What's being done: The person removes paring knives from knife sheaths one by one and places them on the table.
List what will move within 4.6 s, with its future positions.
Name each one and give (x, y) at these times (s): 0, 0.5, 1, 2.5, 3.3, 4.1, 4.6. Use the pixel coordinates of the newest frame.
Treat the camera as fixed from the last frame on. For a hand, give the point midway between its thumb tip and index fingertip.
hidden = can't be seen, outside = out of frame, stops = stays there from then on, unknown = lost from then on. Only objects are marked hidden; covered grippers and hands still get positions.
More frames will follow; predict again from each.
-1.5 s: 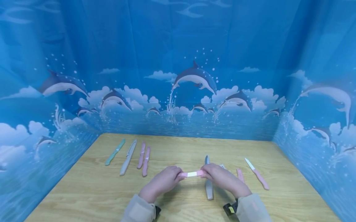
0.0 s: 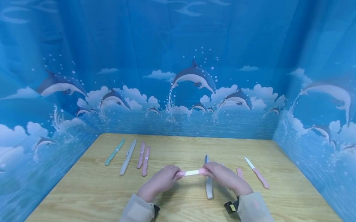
pink-handled paring knife: (184, 174) (177, 168) (177, 166) (182, 168) (183, 171) (183, 174) (183, 174)
pink knife sheath: (203, 171) (210, 166) (210, 163) hidden (197, 182) stops
left hand: (181, 178) (176, 172) (174, 170) (179, 180) (182, 181) (164, 153) (149, 151)
right hand: (202, 174) (207, 169) (207, 165) (194, 175) stops

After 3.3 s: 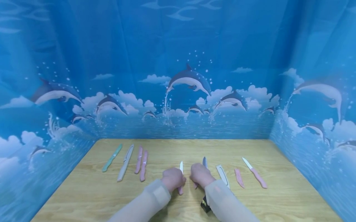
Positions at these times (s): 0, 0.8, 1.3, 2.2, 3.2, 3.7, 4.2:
pink-handled paring knife: (144, 166) (144, 166) (144, 166) (144, 166) (147, 166) (147, 164) (151, 162)
pink knife sheath: (146, 156) (146, 156) (146, 156) (146, 156) (153, 159) (155, 158) (160, 158)
left hand: (181, 184) (162, 157) (147, 155) (148, 162) (142, 170) (142, 163) (147, 165)
right hand: (193, 178) (192, 178) (192, 179) (192, 179) (192, 179) (189, 168) (185, 164)

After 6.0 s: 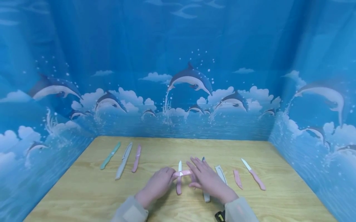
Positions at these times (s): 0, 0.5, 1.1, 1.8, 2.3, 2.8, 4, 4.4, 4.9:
pink knife sheath: (186, 173) (188, 176) (191, 176) (192, 176) (193, 176) stops

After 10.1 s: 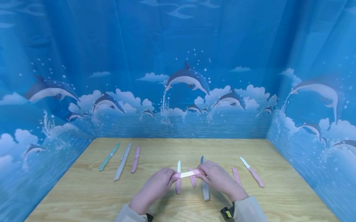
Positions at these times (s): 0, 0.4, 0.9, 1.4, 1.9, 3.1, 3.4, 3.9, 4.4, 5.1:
pink-handled paring knife: (179, 176) (179, 176) (178, 176) (178, 176) (177, 176) (171, 169) (167, 166) (160, 164) (156, 169) (156, 170)
pink knife sheath: (197, 172) (197, 172) (198, 172) (198, 172) (198, 172) (202, 168) (201, 166) (194, 161) (182, 162) (168, 171)
left hand: (176, 178) (176, 179) (176, 178) (176, 178) (176, 178) (169, 172) (165, 170) (159, 168) (154, 174) (153, 179)
right hand: (196, 174) (196, 174) (196, 174) (196, 175) (196, 174) (201, 170) (201, 169) (193, 164) (182, 167) (169, 171)

